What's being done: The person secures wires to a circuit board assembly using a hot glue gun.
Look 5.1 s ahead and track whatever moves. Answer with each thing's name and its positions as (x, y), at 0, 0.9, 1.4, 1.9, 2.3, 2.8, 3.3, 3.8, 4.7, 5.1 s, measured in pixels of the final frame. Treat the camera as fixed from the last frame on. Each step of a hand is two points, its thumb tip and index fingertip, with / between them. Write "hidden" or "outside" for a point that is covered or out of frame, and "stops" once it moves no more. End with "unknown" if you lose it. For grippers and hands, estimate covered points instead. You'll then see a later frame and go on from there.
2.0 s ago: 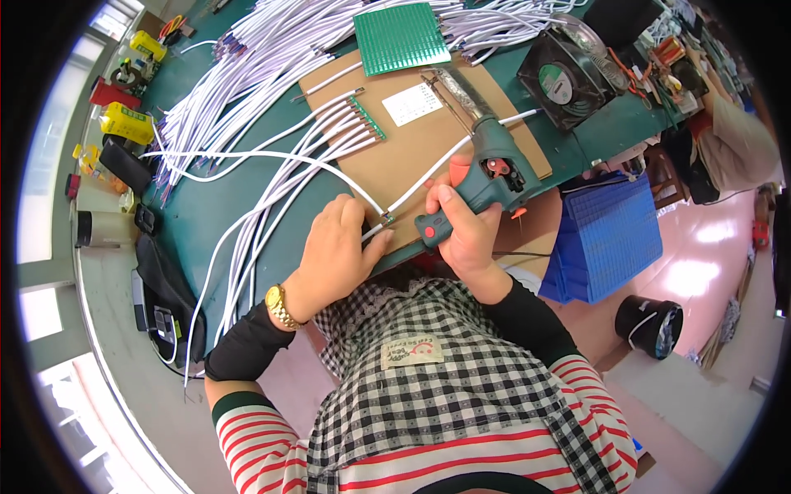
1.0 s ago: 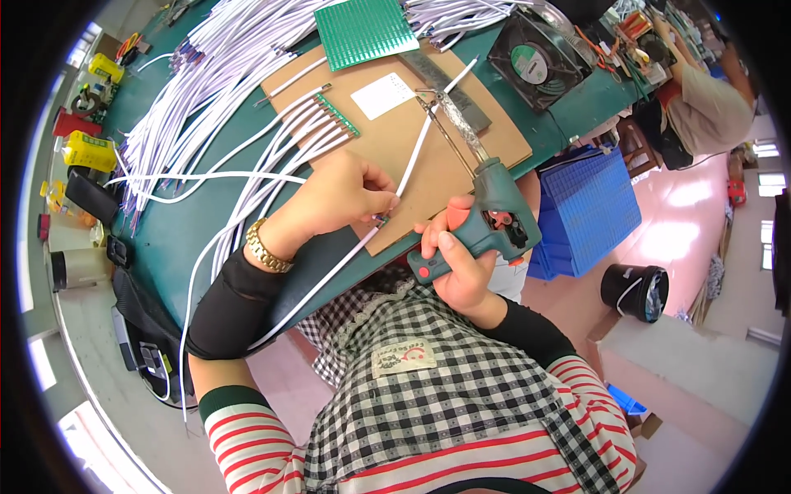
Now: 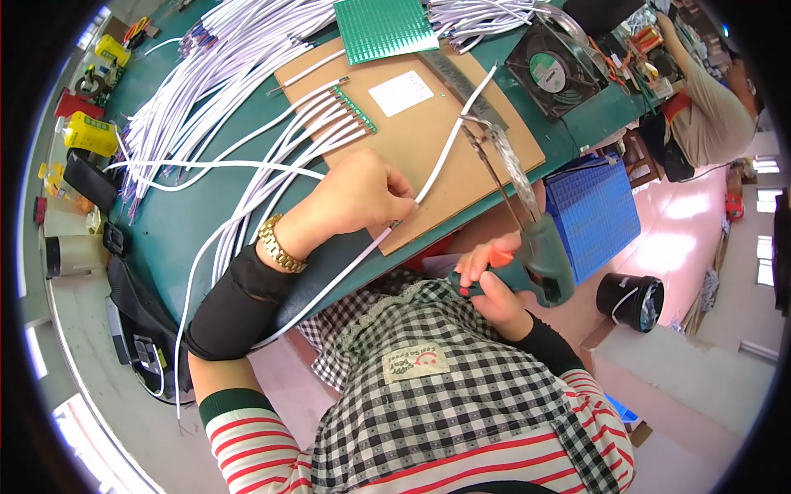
green soldering gun with orange trigger: (539, 245) (497, 306) (496, 304) (499, 300) (499, 298) (513, 308) (521, 302) (531, 292) (548, 274) (548, 266)
left hand: (408, 206)/(402, 205) (411, 209)/(400, 209) (410, 208)/(397, 209) (409, 209)/(397, 208) (409, 210)/(397, 208) (407, 211)/(397, 209) (410, 211)/(398, 209) (406, 212)/(396, 208) (394, 261)/(373, 229) (411, 260)/(385, 217)
right hand: (486, 279)/(496, 240) (468, 310)/(467, 304) (467, 308)/(467, 301) (466, 307)/(466, 301) (466, 310)/(465, 303) (478, 307)/(478, 307) (483, 313)/(482, 295) (489, 305)/(498, 280) (509, 292)/(518, 260) (508, 284)/(517, 253)

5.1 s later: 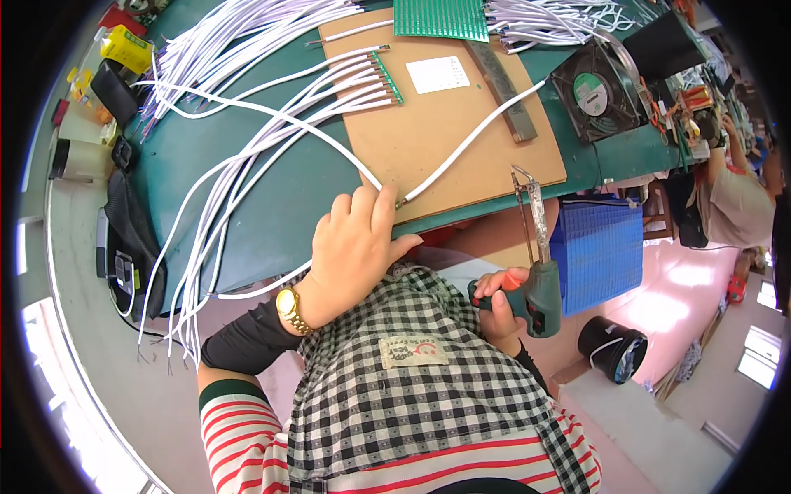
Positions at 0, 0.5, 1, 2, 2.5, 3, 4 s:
green soldering gun with orange trigger: (543, 288) (556, 295) (538, 285) (550, 271) (549, 264) stops
branched white cable with small circuit board: (398, 203) (238, 120) (351, 169) (428, 209) (428, 212) (416, 198) (394, 149)
left hand: (405, 244)/(390, 193) (215, 157)/(193, 96) unknown
right hand: (498, 295)/(515, 266) (511, 299)/(530, 274) (498, 290)/(514, 269) (510, 280)/(523, 258) (505, 275)/(521, 251) stops

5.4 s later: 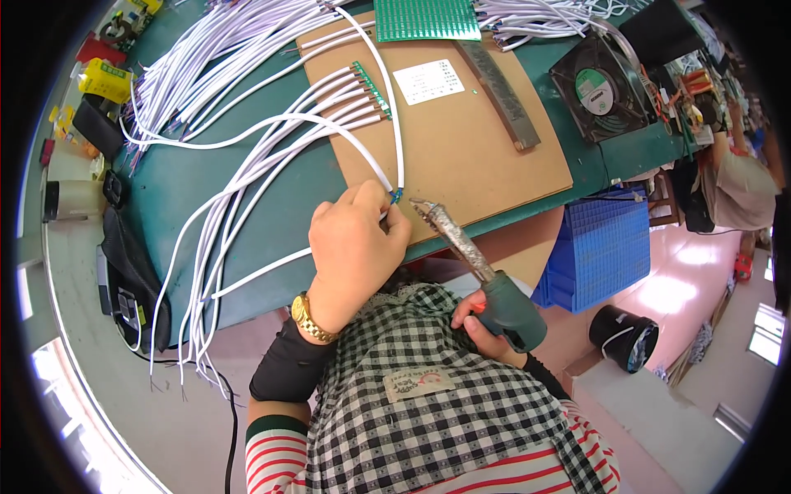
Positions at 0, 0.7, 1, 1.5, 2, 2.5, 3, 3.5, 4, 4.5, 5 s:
green soldering gun with orange trigger: (507, 303) (499, 295) (498, 293) (519, 300) (533, 286) (538, 285) (540, 285) (509, 324) (504, 314) (502, 311) (517, 319)
branched white cable with small circuit board: (395, 195) (396, 196) (397, 196) (397, 196) (399, 196) (411, 207) (401, 212) stops
left hand: (388, 210)/(380, 213) (392, 211)/(382, 215) (390, 211)/(382, 214) (388, 211)/(382, 210) (389, 216)/(380, 215) (404, 165)/(383, 163) (417, 196)/(403, 186) (416, 196)/(412, 185) stops
right hand: (466, 320)/(470, 305) (459, 311)/(459, 308) (457, 311)/(464, 299) (472, 315)/(476, 289) (487, 306)/(498, 278) (494, 304)/(503, 276) (495, 305)/(505, 276) (471, 332)/(475, 317) (463, 325)/(466, 318) (462, 321)/(469, 312) (476, 325)/(479, 307)

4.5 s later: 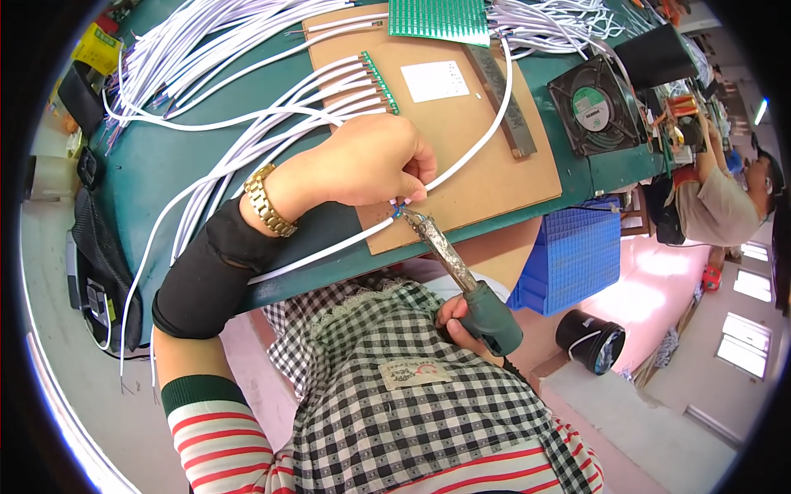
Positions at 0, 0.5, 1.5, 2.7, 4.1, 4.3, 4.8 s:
green soldering gun with orange trigger: (488, 312) (504, 320) (500, 315) (497, 316) (497, 318) (498, 318) (511, 324)
right hand: (448, 322)/(456, 313) (463, 326)/(469, 307) (457, 334)/(458, 313) (458, 333)/(463, 317) (455, 335)/(461, 316) (457, 335)/(463, 316) (468, 337)/(473, 307)

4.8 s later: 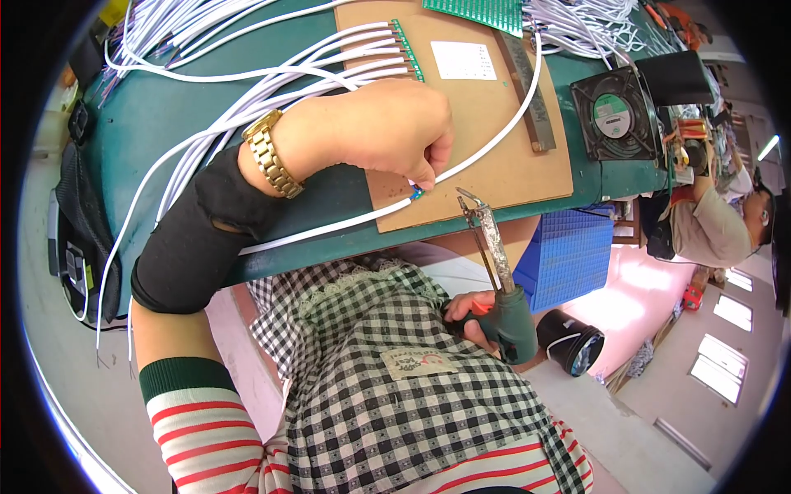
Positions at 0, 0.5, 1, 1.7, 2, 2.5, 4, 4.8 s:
green soldering gun with orange trigger: (512, 317) (518, 315) (520, 313) (520, 307) (527, 305) (535, 305) (533, 235) (564, 248)
branched white cable with small circuit board: (417, 194) (418, 193) (417, 194) (416, 195) (417, 194) (414, 194) (459, 229) (474, 249)
left hand: (422, 182)/(423, 164) (421, 182)/(423, 165) (416, 177)/(420, 167) (416, 175)/(419, 169) (414, 174)/(417, 168) (412, 175)/(413, 166) (441, 228)/(462, 212) (455, 247)/(462, 229)
right hand: (466, 328)/(475, 297) (475, 331)/(485, 298) (479, 332)/(481, 299) (478, 331)/(479, 291) (484, 330)/(486, 297) (495, 330)/(493, 296) (473, 252)/(502, 217) (478, 262)/(522, 225)

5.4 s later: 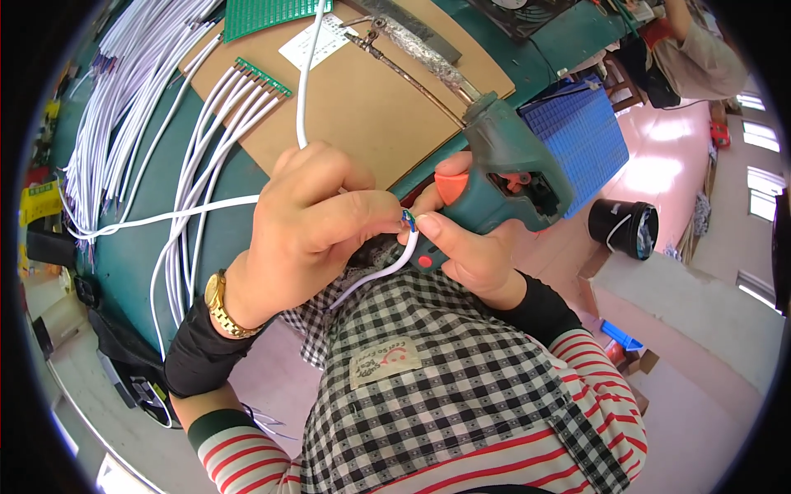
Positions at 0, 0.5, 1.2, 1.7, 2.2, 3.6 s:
green soldering gun with orange trigger: (504, 146) (500, 160) (514, 163) (521, 196) (544, 180) (626, 168)
branched white cable with small circuit board: (409, 221) (408, 230) (415, 212) (407, 231) (429, 214) hidden
left hand: (386, 229)/(391, 215) (381, 228)/(395, 223) (395, 213)/(385, 169) (317, 143)/(314, 126) (373, 223)/(375, 172) unknown
right hand: (425, 220)/(442, 162) (420, 229)/(438, 171) (429, 233)/(454, 165) (419, 250)/(450, 193) (437, 241)/(488, 170) (570, 167)/(598, 139)

